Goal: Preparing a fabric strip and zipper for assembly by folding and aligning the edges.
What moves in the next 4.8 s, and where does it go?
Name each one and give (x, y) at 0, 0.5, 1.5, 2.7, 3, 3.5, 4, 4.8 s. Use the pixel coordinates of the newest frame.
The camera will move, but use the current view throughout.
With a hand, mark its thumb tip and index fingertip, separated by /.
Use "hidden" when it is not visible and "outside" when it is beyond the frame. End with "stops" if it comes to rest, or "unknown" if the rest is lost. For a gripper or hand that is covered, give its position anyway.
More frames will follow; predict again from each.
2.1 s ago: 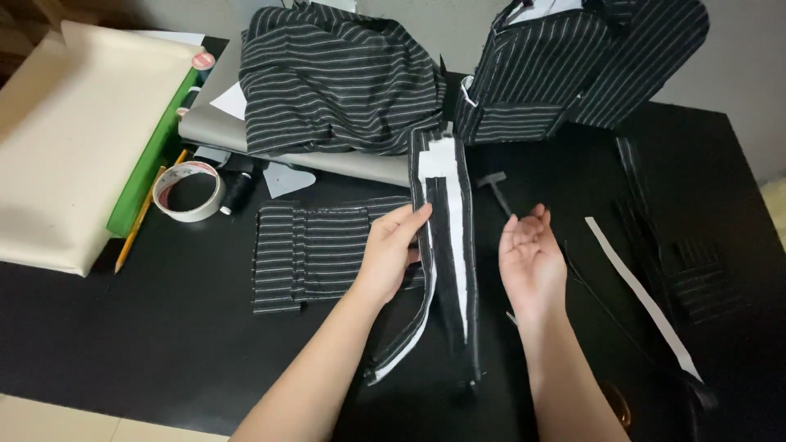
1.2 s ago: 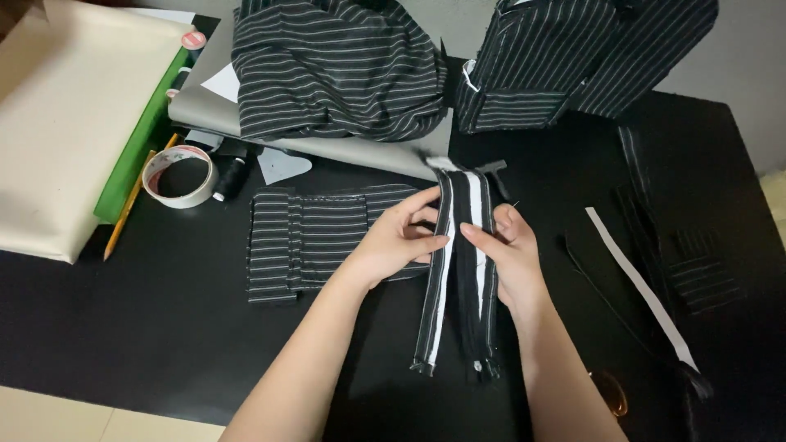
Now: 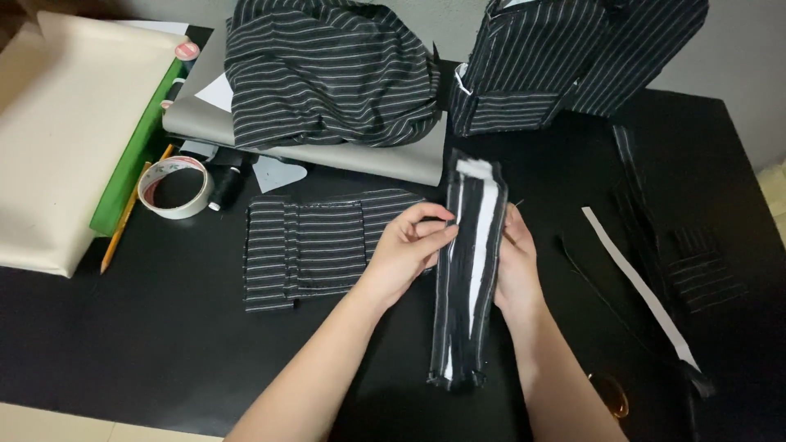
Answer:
pinstriped fabric strip with zipper and white backing: (468, 252) (462, 259) (439, 243) (431, 236) (438, 239) (434, 238) (428, 230) (427, 232)
thin metal sewing pin: (519, 203) (520, 202) (520, 201) (498, 208) (511, 208) hidden hidden (479, 211)
left hand: (461, 230)/(455, 216) (467, 244)/(477, 234) (451, 221)/(452, 212) (425, 198)/(429, 212) (431, 208)/(435, 201) (445, 217)/(436, 197) (437, 208)/(429, 188) (442, 221)/(426, 178)
right hand: (479, 223)/(500, 231) (471, 229)/(472, 213) (469, 229)/(505, 228) (454, 236)/(488, 241) (462, 234)/(500, 238) (454, 235)/(493, 238) (467, 225)/(453, 227) (481, 221)/(465, 215)

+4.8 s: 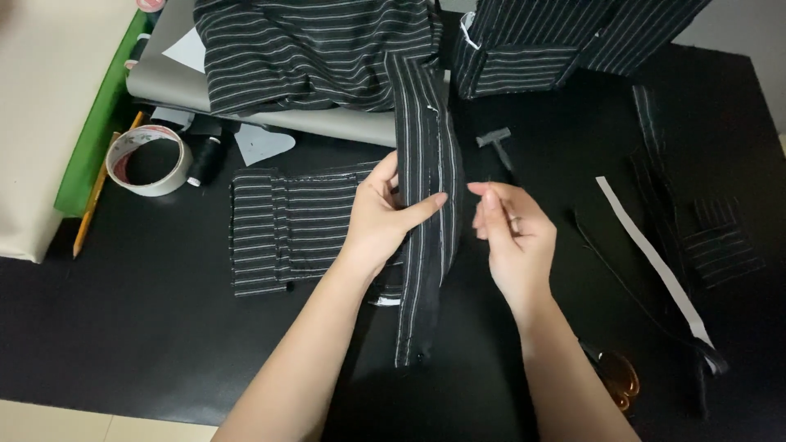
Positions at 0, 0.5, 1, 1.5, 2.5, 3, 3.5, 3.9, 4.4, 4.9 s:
pinstriped fabric strip with zipper and white backing: (429, 209) (427, 206) (435, 207) (449, 222) (468, 224) (471, 226) (465, 216) (464, 215) (470, 212) (456, 208)
thin metal sewing pin: (488, 184) (464, 195) (452, 205) (481, 192) (517, 177) hidden hidden hidden hidden hidden
left hand: (446, 196)/(427, 148) (446, 200)/(425, 144) (450, 207)/(441, 149) (443, 212)/(471, 163) (448, 212)/(477, 194) (455, 217)/(477, 200) (447, 214)/(469, 190) (448, 213)/(468, 192) (449, 211)/(466, 199) (444, 210)/(443, 190)
right hand: (489, 196)/(471, 189) (474, 211)/(461, 209) (468, 224)/(462, 230) (473, 222)/(463, 224) (483, 222)/(481, 215) (460, 222)/(464, 207) (457, 205)/(460, 205) (465, 201)/(468, 218) (462, 207)/(470, 199) (457, 206)/(466, 199)

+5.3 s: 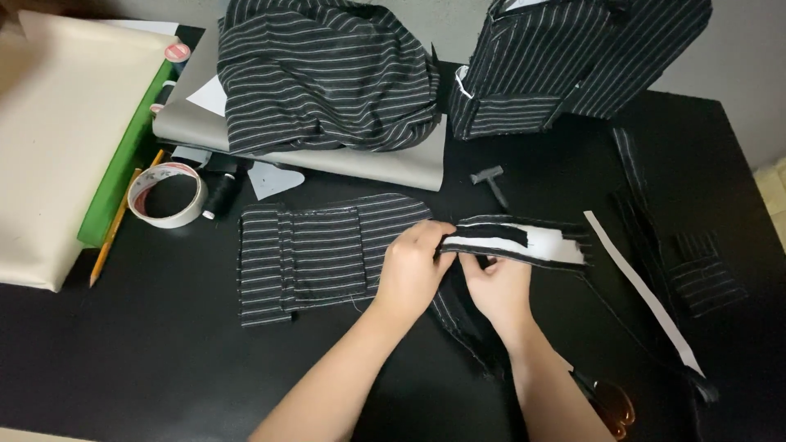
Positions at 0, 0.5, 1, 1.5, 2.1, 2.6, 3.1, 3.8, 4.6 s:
pinstriped fabric strip with zipper and white backing: (458, 244) (456, 242) (445, 233) (435, 254) (445, 273) (444, 260) (446, 271) (457, 259) (453, 253)
left hand: (450, 248)/(454, 229) (445, 240)/(449, 223) (433, 230)/(443, 211) (454, 242)/(456, 217) (469, 260)/(476, 240) (464, 254)/(466, 229) (465, 261)/(469, 239) (459, 227)/(469, 240) (456, 220)/(465, 216)
right hand: (463, 244)/(464, 240) (457, 243)/(472, 222) (443, 237)/(462, 211) (487, 217)/(482, 215) (486, 233)/(486, 237) (484, 230)/(481, 230) (509, 218)/(506, 225) (516, 216)/(507, 214) (493, 217)/(482, 230)

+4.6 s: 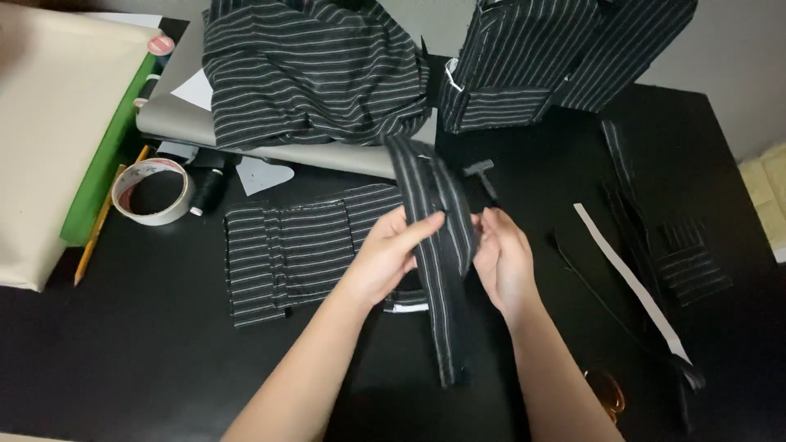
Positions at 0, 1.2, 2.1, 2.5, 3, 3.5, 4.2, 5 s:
pinstriped fabric strip with zipper and white backing: (445, 246) (416, 234) (458, 288) (473, 249) (449, 254) (451, 251) (442, 251) (436, 248)
thin metal sewing pin: hidden hidden hidden hidden (518, 203) (527, 207) (525, 205) (569, 199)
left hand: (447, 212)/(456, 208) (424, 209)/(413, 197) (473, 297)/(480, 268) (458, 246)/(463, 226) (458, 234)/(458, 219) (446, 256)/(450, 223) (454, 236)/(452, 216) (443, 229)/(442, 212)
right hand: (483, 210)/(473, 223) (444, 259)/(475, 248) (475, 231)/(458, 225) (491, 216)/(501, 203) (469, 222)/(485, 211) (478, 215)/(503, 224) (471, 217)/(496, 213) (564, 208)/(552, 222)

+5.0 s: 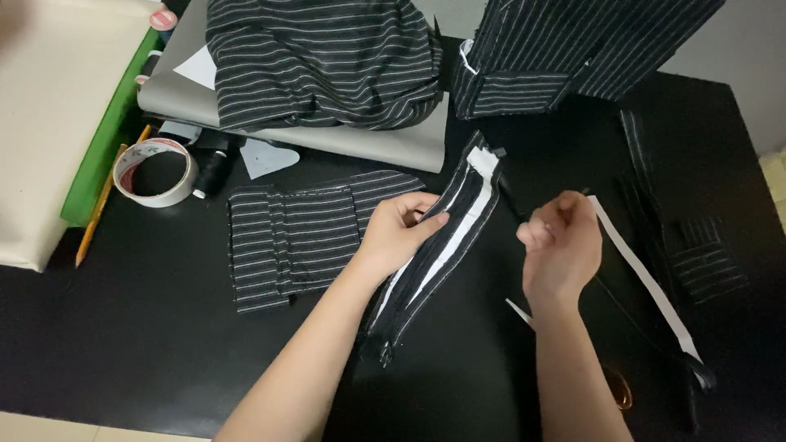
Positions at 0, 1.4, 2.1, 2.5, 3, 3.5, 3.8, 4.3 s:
pinstriped fabric strip with zipper and white backing: (445, 239) (438, 243) (439, 243) (451, 234) (464, 215) (465, 217) (465, 216) (458, 220)
thin metal sewing pin: (586, 192) (465, 216) (460, 218) hidden hidden hidden hidden hidden
left hand: (453, 219)/(452, 202) (453, 218)/(456, 196) (451, 222)/(456, 201) (446, 220)/(465, 212) (445, 231)/(460, 221) (455, 230)/(458, 234) (456, 230)/(461, 227) (450, 235)/(460, 213)
right hand: (581, 200)/(567, 215) (478, 230)/(468, 235) (472, 233)/(465, 240) (469, 232)/(461, 237) (466, 228)/(457, 222) (472, 235)/(468, 229) (469, 237)/(466, 234) (461, 231)/(459, 234)

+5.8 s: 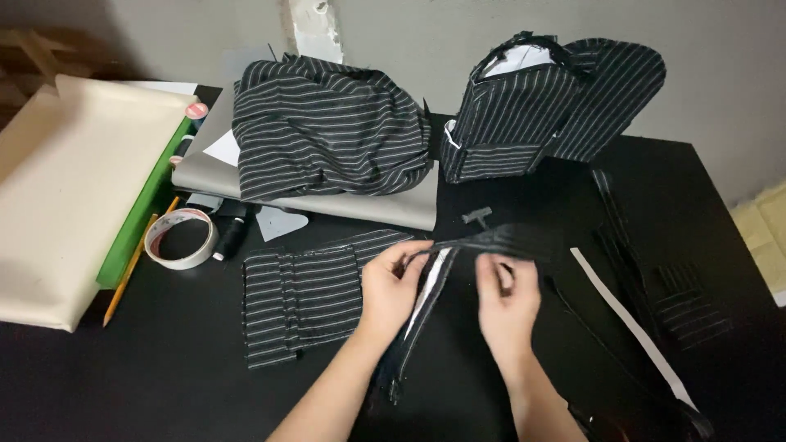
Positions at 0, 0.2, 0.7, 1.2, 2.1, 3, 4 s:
pinstriped fabric strip with zipper and white backing: (440, 260) (457, 267) (467, 292) (465, 296) (465, 315) (484, 302) (438, 286)
left hand: (426, 259)/(433, 246) (451, 265)/(450, 248) (466, 288)/(466, 267) (466, 286)/(465, 267) (469, 297)/(478, 278) (474, 306)/(486, 281) (455, 279)/(439, 252)
right hand: (481, 260)/(492, 257) (479, 265)/(470, 259) (471, 270)/(465, 277) (474, 268)/(469, 273) (483, 260)/(479, 266) (498, 261)/(497, 265) (469, 263)/(492, 271)

